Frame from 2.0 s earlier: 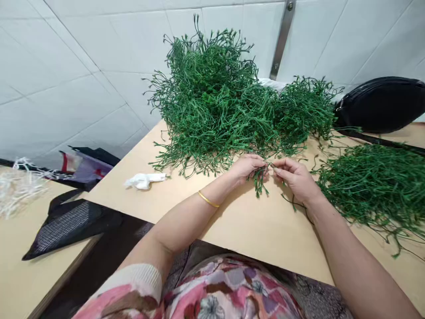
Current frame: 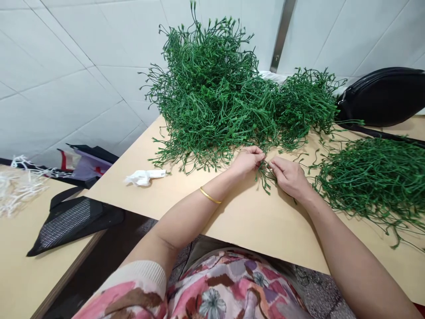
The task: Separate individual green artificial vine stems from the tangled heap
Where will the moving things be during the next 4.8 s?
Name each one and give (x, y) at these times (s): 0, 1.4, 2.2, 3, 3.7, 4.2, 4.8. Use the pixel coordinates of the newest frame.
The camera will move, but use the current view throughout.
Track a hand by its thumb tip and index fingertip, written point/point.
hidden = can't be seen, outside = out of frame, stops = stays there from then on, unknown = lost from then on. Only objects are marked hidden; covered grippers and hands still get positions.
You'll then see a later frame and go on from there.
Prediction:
small tangle of green vine stems: (264, 173) (260, 174) (260, 174) (260, 172) (276, 170) (270, 170) (267, 169)
left hand: (267, 156)/(263, 158) (270, 164)/(267, 161) (267, 168)/(266, 169) (272, 157)/(270, 155) (273, 164)/(271, 159) (267, 164)/(267, 160) (271, 163)/(269, 160)
right hand: (271, 164)/(276, 174) (272, 166)/(265, 162) (272, 167)/(270, 170) (283, 156)/(285, 164) (274, 163)/(277, 165) stops

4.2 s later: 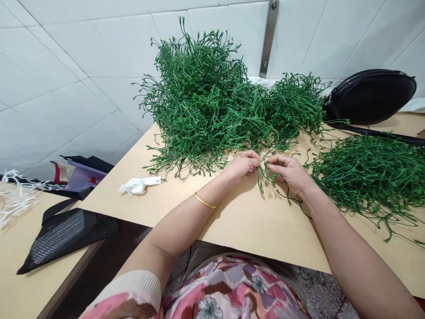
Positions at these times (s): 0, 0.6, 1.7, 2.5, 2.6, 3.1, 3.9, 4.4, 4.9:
left hand: (260, 166)/(260, 162) (264, 165)/(261, 162) (262, 169)/(260, 168) (269, 158)/(258, 166) (269, 155)/(257, 167) (264, 163)/(260, 169) (260, 150)/(254, 157) (268, 157)/(262, 163) (272, 162)/(263, 166)
right hand: (267, 167)/(269, 165) (266, 166)/(268, 168) (260, 168)/(264, 174) (266, 167)/(265, 174) (265, 168)/(263, 171) (263, 165)/(267, 174) (290, 143)/(293, 155) (261, 168)/(268, 172) (265, 168)/(266, 170)

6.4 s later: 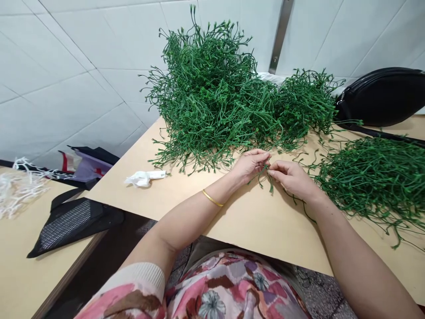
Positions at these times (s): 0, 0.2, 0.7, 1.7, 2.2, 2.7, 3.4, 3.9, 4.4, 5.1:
bunch of separated green vine stems: (299, 199) (300, 199) (300, 198) (299, 198) (298, 195) (299, 199) (299, 195) (301, 192) (300, 188) (312, 183)
left hand: (271, 154)/(269, 156) (272, 157)/(272, 158) (269, 167)/(270, 164) (279, 160)/(269, 169) (274, 147)/(272, 158) (270, 154)/(267, 161) (271, 152)/(272, 157) (283, 154)/(279, 163) (283, 176)/(269, 179) (233, 133)/(235, 129)
right hand: (267, 173)/(271, 178) (272, 167)/(274, 171) (274, 166)/(275, 166) (274, 164)/(277, 172) (279, 158)/(281, 168) (271, 165)/(272, 176) (263, 172)/(265, 162) (298, 176)/(295, 178) (268, 128)/(269, 136) (324, 125)/(318, 139)

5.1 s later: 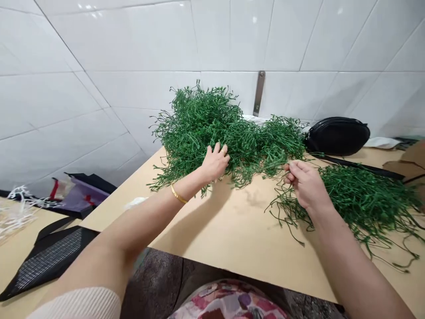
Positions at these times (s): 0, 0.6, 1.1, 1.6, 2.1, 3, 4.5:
bunch of separated green vine stems: (288, 204) (285, 206) (285, 202) (279, 207) (281, 215) (283, 219) (289, 221)
small clump of green vine stems: hidden (268, 167) (256, 176) (249, 181) (255, 197) (251, 206) (253, 206)
left hand: (227, 163)/(228, 159) (265, 166)/(257, 180) (253, 166)/(248, 169) (249, 168)/(246, 171) (263, 184)/(261, 184) (260, 195)/(255, 191) (259, 194)/(252, 195)
right hand: (288, 160)/(289, 168) (284, 163)/(284, 168) (256, 186)/(255, 190) (283, 173)/(278, 175) (261, 178)/(261, 191) (261, 196)/(257, 197) (259, 189)/(263, 196)

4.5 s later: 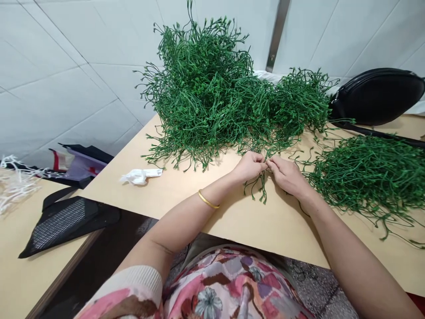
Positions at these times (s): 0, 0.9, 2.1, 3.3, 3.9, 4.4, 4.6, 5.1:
bunch of separated green vine stems: (299, 197) (298, 195) (298, 197) (304, 196) (300, 185) (304, 187) (299, 187) (299, 196)
small clump of green vine stems: (260, 181) (263, 176) (257, 181) (274, 187) (251, 180) (261, 167) (264, 169) (267, 172)
left hand: (267, 168)/(260, 169) (276, 164)/(262, 167) (270, 169)/(257, 168) (281, 168)/(271, 167) (266, 152)/(259, 156) (264, 150)/(257, 151) (269, 153)/(261, 155) (270, 166)/(273, 159)
right hand: (268, 162)/(271, 170) (276, 156)/(276, 166) (269, 165)/(271, 173) (292, 167)/(288, 177) (344, 169)/(337, 187) (317, 153)/(312, 152) (300, 154)/(291, 152) (277, 160)/(273, 165)

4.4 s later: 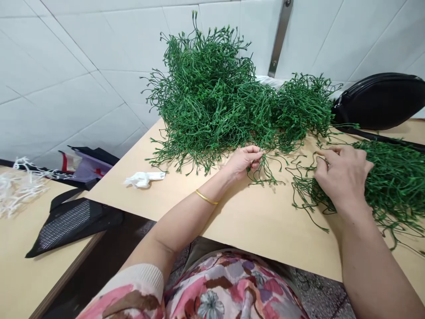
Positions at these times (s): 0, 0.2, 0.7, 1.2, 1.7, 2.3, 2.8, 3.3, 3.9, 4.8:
bunch of separated green vine stems: (307, 192) (302, 193) (302, 202) (301, 202) (302, 204) (301, 202) (300, 201) (303, 197) (305, 191) (305, 205)
small clump of green vine stems: (263, 172) (266, 174) (269, 177) (263, 186) (261, 188) (258, 192) (261, 199) (258, 179) (263, 186) (265, 187)
left hand: (266, 155)/(260, 155) (271, 158)/(264, 159) (272, 170)/(275, 164) (271, 175)/(268, 173) (271, 177)/(268, 174) (272, 174)/(269, 174) (278, 179)/(265, 177) (268, 162)/(260, 162) (274, 168)/(267, 168) (275, 174)/(265, 171)
right hand: (320, 158)/(315, 158) (302, 159)/(294, 157) (279, 165)/(276, 170) (273, 172)/(276, 173) (273, 175)/(275, 174) (272, 171)/(273, 176) (282, 174)/(285, 183) (292, 157)/(295, 164) (275, 166)/(270, 170) (274, 170)/(278, 181)

